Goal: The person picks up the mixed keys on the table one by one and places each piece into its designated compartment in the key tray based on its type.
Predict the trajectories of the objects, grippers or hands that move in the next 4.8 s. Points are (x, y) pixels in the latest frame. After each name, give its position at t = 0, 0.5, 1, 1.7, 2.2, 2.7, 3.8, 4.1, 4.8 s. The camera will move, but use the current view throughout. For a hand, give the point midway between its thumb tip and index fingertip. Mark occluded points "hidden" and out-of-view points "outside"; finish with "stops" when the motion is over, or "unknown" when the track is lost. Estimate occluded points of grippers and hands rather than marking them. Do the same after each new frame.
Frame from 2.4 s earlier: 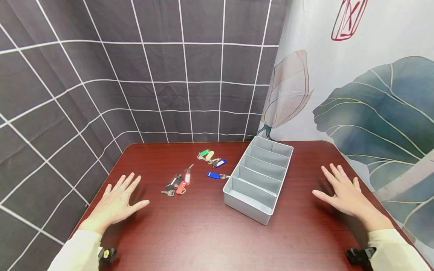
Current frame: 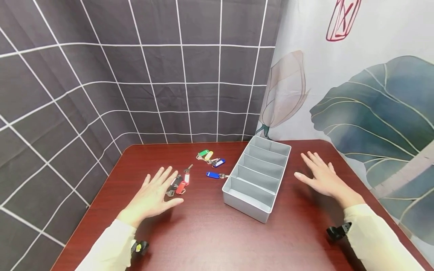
gray divided key tray: (258, 178) (258, 178) (258, 178) (258, 178) (258, 178) (258, 178) (256, 191) (254, 194) (248, 198)
left hand: (182, 187) (207, 185) (237, 188) (256, 186) unknown
right hand: (304, 164) (292, 156) (282, 150) (273, 146) (271, 146) (272, 146) (275, 164) (270, 170) (255, 183)

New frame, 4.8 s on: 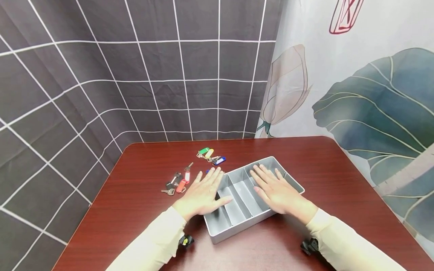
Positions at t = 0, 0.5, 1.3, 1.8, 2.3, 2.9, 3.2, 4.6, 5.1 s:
left hand: (230, 186) (219, 183) (200, 191) (204, 186) (208, 185) (208, 185) (207, 184) (211, 170) (214, 174)
right hand: (256, 181) (251, 183) (268, 163) (266, 173) (271, 176) (272, 177) unknown

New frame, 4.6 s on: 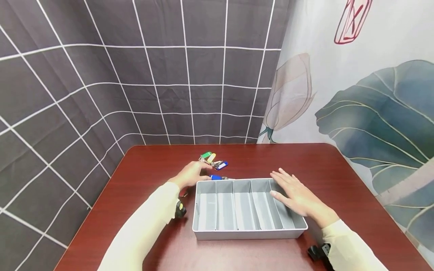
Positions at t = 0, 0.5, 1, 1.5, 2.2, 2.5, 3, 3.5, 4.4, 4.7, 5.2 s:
key with blue tag: (218, 178) (218, 178) (218, 178) (215, 176) (213, 174) (214, 173) (214, 171) (209, 167) (207, 167) (205, 172) (204, 184)
left hand: (214, 174) (217, 178) (216, 179) (212, 177) (210, 176) (211, 174) (211, 171) (207, 167) (203, 167) (202, 173) (200, 184)

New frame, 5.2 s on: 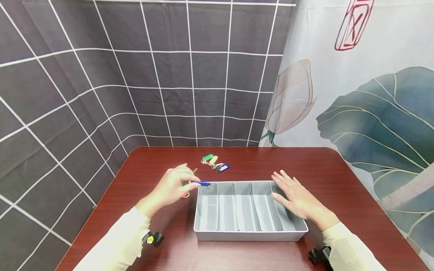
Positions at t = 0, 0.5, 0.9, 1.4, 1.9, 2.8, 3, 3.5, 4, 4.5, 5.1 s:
key with blue tag: (206, 184) (207, 192) (210, 196) (212, 198) (213, 200) (209, 212) stops
left hand: (202, 185) (204, 192) (207, 197) (210, 198) (213, 200) (214, 198) (214, 194) (215, 183) (213, 170) (218, 164) (220, 168)

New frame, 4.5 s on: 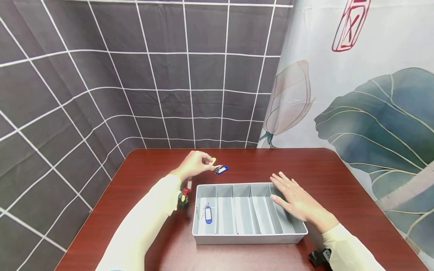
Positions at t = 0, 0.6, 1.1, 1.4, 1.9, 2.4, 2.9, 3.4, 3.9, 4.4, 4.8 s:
left hand: (216, 166) (219, 170) (221, 170) (223, 174) (222, 176) (221, 176) (220, 176) (222, 177) (222, 177) (221, 177) (219, 172)

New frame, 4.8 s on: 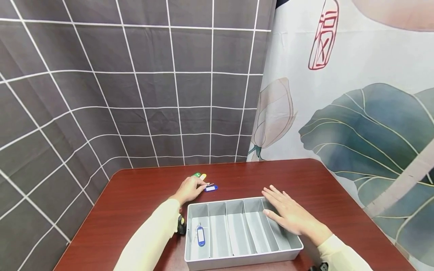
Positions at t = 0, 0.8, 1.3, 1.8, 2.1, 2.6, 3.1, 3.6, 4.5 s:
key with blue tag: (211, 187) (209, 190) (208, 190) (205, 189) (200, 188) (197, 185) (192, 188) (192, 198) (192, 218)
left hand: (210, 187) (208, 187) (208, 186) (206, 185) (205, 183) (200, 179) (195, 181) (196, 191) (196, 211)

